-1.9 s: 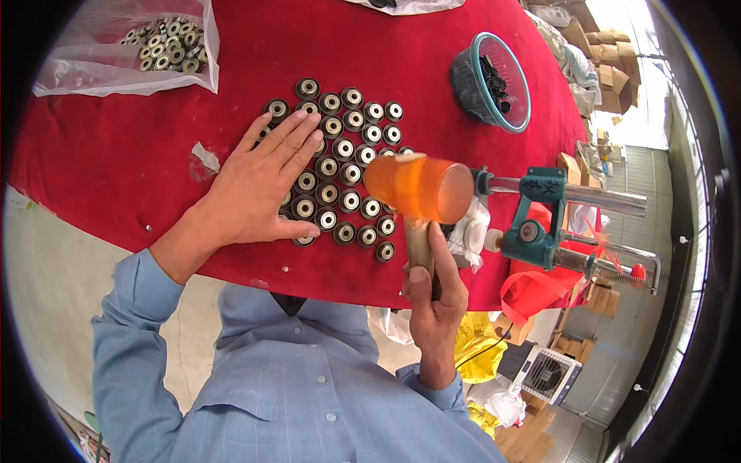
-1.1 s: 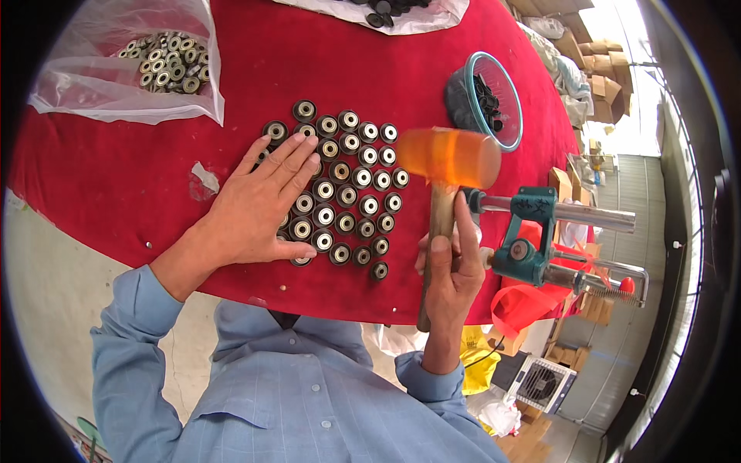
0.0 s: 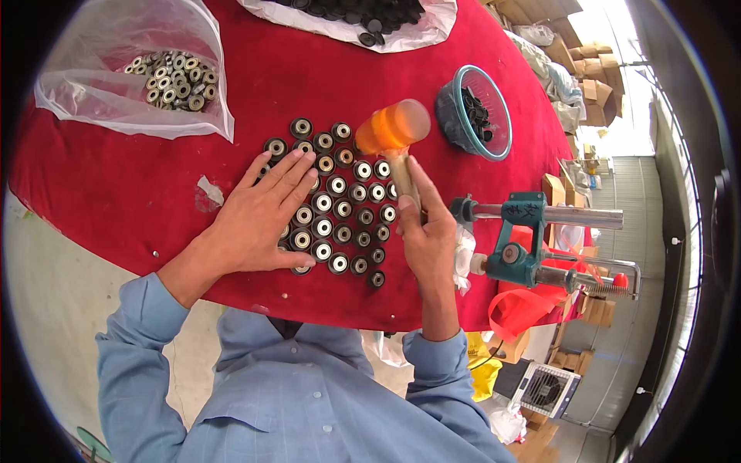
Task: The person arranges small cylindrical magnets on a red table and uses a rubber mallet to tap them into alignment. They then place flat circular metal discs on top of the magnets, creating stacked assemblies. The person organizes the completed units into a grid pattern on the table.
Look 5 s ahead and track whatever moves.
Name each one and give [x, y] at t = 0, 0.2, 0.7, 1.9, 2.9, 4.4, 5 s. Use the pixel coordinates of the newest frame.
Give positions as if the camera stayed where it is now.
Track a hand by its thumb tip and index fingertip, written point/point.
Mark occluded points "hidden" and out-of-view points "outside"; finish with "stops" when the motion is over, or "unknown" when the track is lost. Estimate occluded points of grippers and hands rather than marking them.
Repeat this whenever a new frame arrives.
orange mallet with wooden handle: [395, 141] [382, 124] [386, 156] [378, 241] [371, 278] [393, 173] [379, 149]
left hand: [307, 259]/[312, 170] [308, 258]/[312, 171] [309, 255]/[313, 170] [305, 253]/[315, 166] [301, 225]/[313, 166] [261, 161]/[262, 130] [265, 160]/[268, 142]
right hand: [403, 198]/[414, 159] [388, 186]/[397, 145] [392, 212]/[401, 173] [389, 294]/[396, 256] [380, 328]/[383, 291] [394, 235]/[405, 195] [395, 205]/[403, 166]

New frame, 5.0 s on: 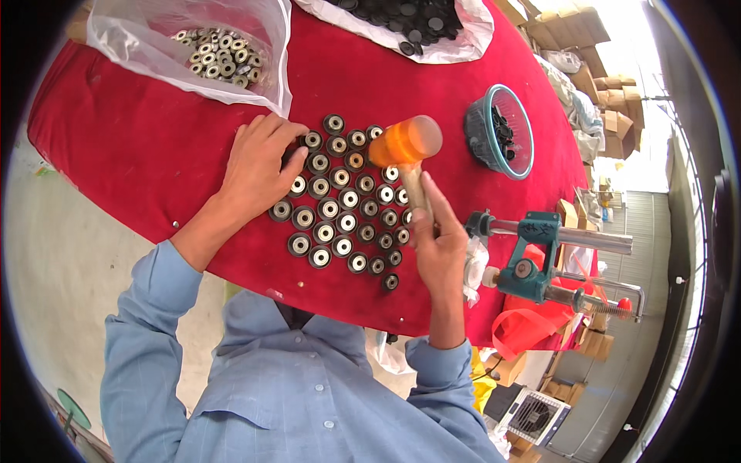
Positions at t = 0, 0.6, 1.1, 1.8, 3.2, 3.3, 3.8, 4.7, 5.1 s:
orange mallet with wooden handle: [408, 154] [394, 133] [367, 116] [371, 181] [359, 270] [360, 271] [333, 232] [376, 153] [390, 110]
left hand: [296, 151]/[301, 133] [297, 150]/[302, 133] [299, 150]/[307, 135] [295, 151]/[309, 140] [298, 150]/[309, 138] [297, 149]/[309, 138] [295, 147]/[309, 137] [287, 130]/[296, 113] [278, 124]/[288, 105]
right hand: [417, 209]/[428, 173] [403, 193]/[410, 154] [382, 179]/[386, 140] [389, 243]/[391, 203] [379, 320]/[381, 284] [373, 320]/[377, 283] [362, 286]/[363, 247] [386, 222]/[394, 181] [389, 187]/[399, 142]

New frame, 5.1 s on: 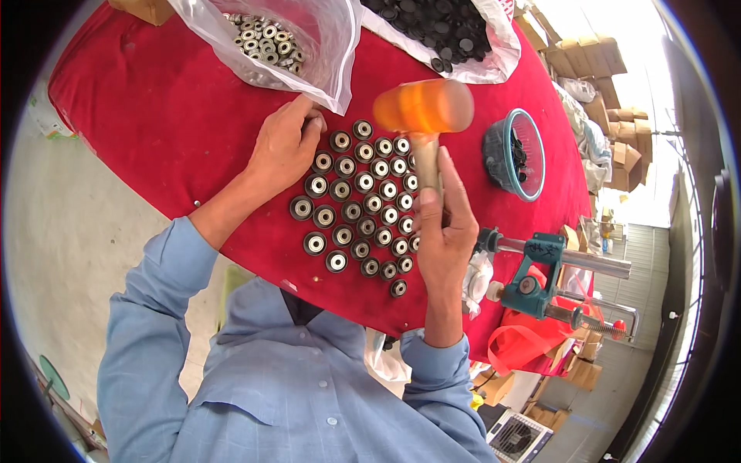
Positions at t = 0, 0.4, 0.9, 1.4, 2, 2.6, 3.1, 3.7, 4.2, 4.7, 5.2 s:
orange mallet with wooden handle: [425, 123] [392, 140] [348, 198] [365, 206] [358, 160] [402, 171] [394, 204] [426, 222] [431, 256] [416, 262] [410, 292]
left hand: [313, 120]/[325, 104] [309, 109]/[322, 101] [305, 97]/[325, 97] [298, 93]/[322, 96] [298, 92]/[324, 96] [299, 95]/[321, 98] [302, 93]/[324, 95] stops
right hand: [415, 196]/[429, 155] [398, 214]/[409, 172] [372, 252]/[377, 210] [378, 270]/[390, 227] [384, 223]/[391, 182] [404, 237]/[416, 193] [398, 260]/[409, 222] [422, 277]/[434, 244] [415, 301]/[430, 270] [405, 310]/[421, 278] [405, 333]/[420, 302]

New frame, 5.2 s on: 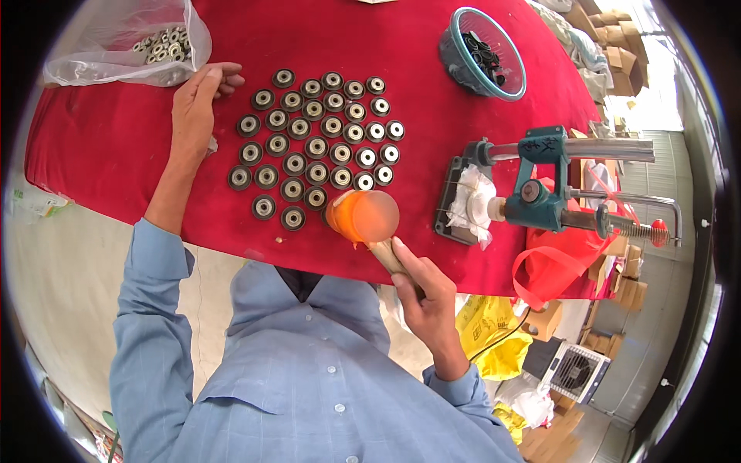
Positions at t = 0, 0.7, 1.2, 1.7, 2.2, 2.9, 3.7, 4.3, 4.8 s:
orange mallet with wooden handle: [368, 226] [426, 237] [449, 182] [113, 195] [98, 121] stops
left hand: [215, 70]/[238, 68] [212, 69]/[232, 67] [239, 184]/[245, 169] [136, 179]/[140, 188] [96, 90]/[84, 102] [295, 200]/[257, 116] [315, 128]/[324, 71] [306, 122]/[316, 62] [272, 193]/[228, 122]
right hand: [400, 279]/[403, 239] [424, 283]/[435, 250] [413, 250]/[434, 203] [276, 291]/[261, 242] [384, 245]/[423, 201] [349, 194]/[406, 142] [362, 112]/[369, 81] [376, 107]/[384, 83] [334, 214]/[381, 168]

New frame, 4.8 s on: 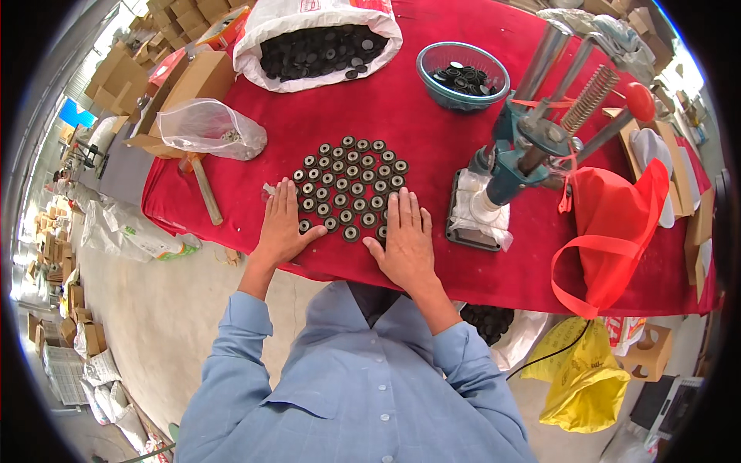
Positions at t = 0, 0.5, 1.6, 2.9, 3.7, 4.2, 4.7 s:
left hand: [324, 230]/[287, 182] [328, 219]/[289, 179] [343, 257]/[307, 190] [340, 237]/[311, 190] [318, 246]/[307, 226] [310, 236]/[290, 213] [300, 226]/[286, 206]
right hand: [367, 240]/[396, 196] [370, 225]/[396, 188] [385, 246]/[405, 207] [372, 259]/[392, 214] [371, 260]/[391, 213] [372, 259]/[392, 214] [390, 232]/[402, 199]

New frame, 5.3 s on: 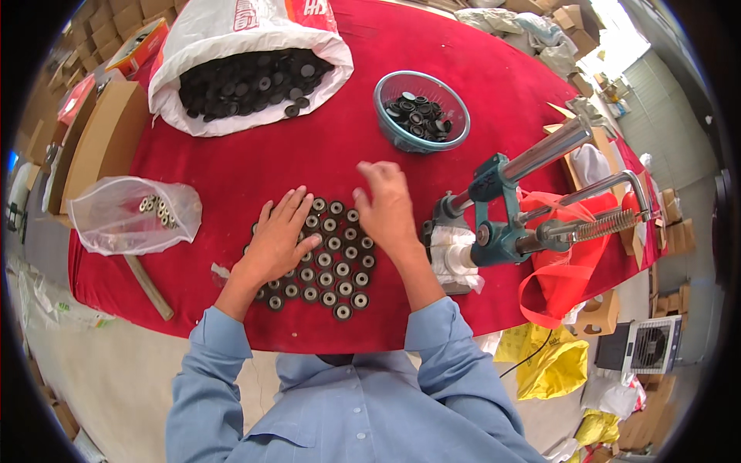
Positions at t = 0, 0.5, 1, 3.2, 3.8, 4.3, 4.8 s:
handful of flat black discs: [418, 117] [415, 111] [398, 111] [323, 234] stops
left hand: [314, 238]/[307, 195] [286, 228]/[279, 194] [259, 251]/[261, 233] [310, 250]/[315, 219] [321, 249]/[320, 220] [274, 251]/[274, 234] [231, 271]/[230, 264]
right hand: [364, 188]/[368, 163] [398, 113]/[426, 93] [386, 126]/[393, 104] [353, 214]/[346, 197] [395, 170]/[392, 151] [372, 132]/[388, 103] [393, 125]/[393, 116]

